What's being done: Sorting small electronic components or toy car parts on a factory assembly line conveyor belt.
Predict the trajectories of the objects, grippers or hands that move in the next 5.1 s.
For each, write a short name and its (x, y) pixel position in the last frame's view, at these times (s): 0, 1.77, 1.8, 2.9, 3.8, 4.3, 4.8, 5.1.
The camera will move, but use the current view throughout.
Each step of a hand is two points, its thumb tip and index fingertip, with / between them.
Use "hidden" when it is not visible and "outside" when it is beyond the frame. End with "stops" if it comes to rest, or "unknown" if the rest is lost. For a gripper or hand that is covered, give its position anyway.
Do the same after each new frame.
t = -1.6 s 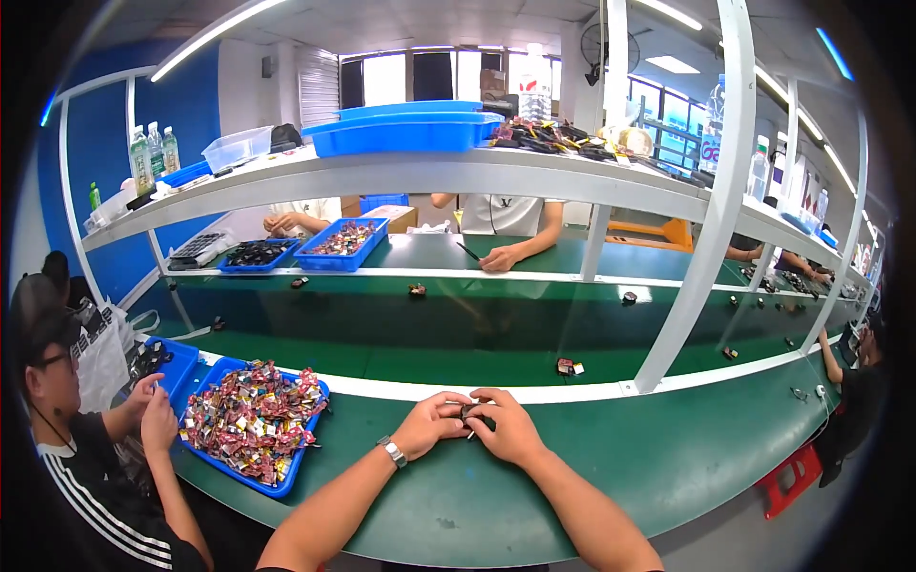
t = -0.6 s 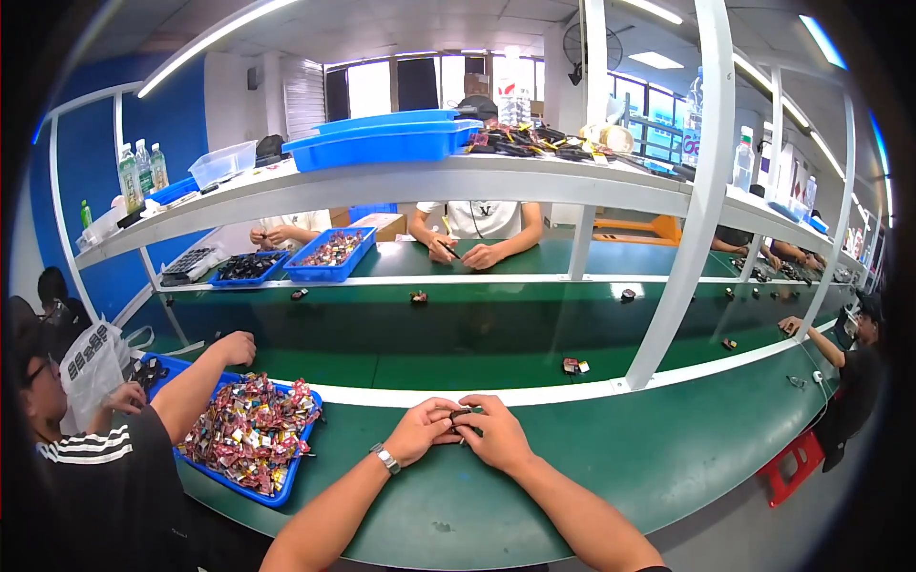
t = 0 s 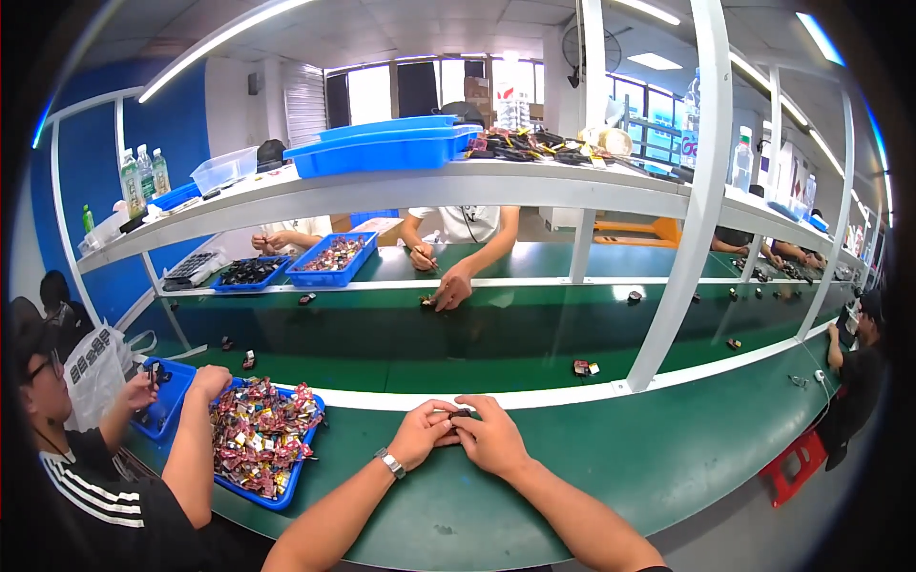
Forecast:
small black module with red circuit board: (462, 415) (458, 417) (456, 418) (457, 423) (462, 422) (462, 412) (518, 368) (525, 371)
left hand: (449, 423)/(456, 410) (449, 419)/(456, 408) (450, 418)/(457, 407) (452, 421)/(458, 410) (450, 418)/(454, 406) (445, 416)/(448, 400) (445, 415)/(451, 405) (439, 404)/(443, 398)
right hand: (460, 430)/(455, 422) (462, 426)/(458, 416) (463, 424)/(459, 415) (464, 421)/(465, 413) (459, 426)/(464, 410) (459, 423)/(467, 396) (505, 372)/(528, 352) (518, 353)/(534, 365)

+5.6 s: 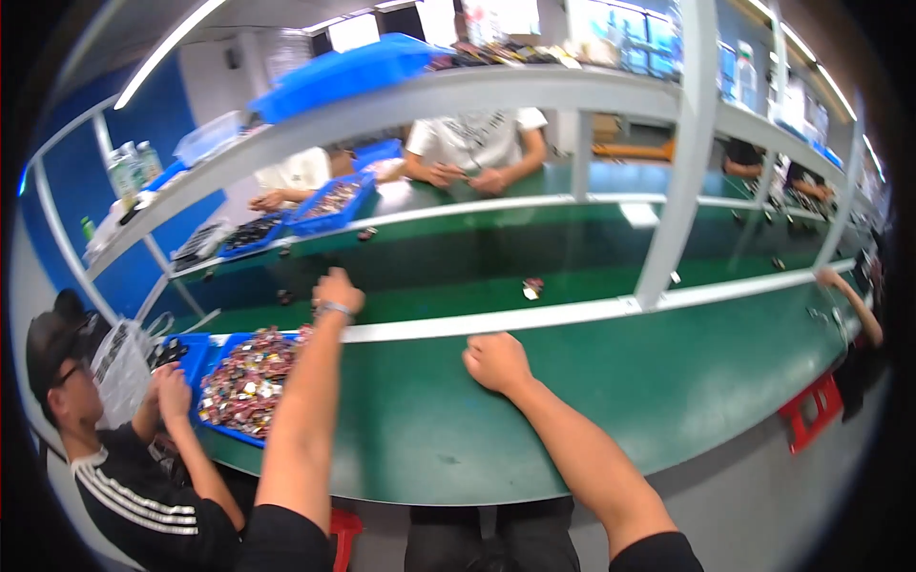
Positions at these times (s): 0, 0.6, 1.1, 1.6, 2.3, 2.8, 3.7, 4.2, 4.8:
small black module with red circuit board: hidden hidden (398, 363) (390, 356) (384, 339) (366, 335) (369, 327) (401, 320) (410, 317)
left hand: (347, 290)/(335, 278) (327, 292)/(328, 281) (449, 343)/(458, 333) (459, 360)/(460, 336) (449, 333)/(457, 319) (454, 343)/(462, 326) (452, 350)/(463, 332) (448, 348)/(459, 333) (448, 344)/(455, 330)
right hand: (470, 350)/(477, 355) (470, 342)/(474, 347) (492, 319)/(515, 332) (468, 351)/(466, 337) (467, 340)/(457, 332) (475, 346)/(472, 342) (465, 356)/(463, 350) (464, 352)/(457, 345) (458, 352)/(451, 342)

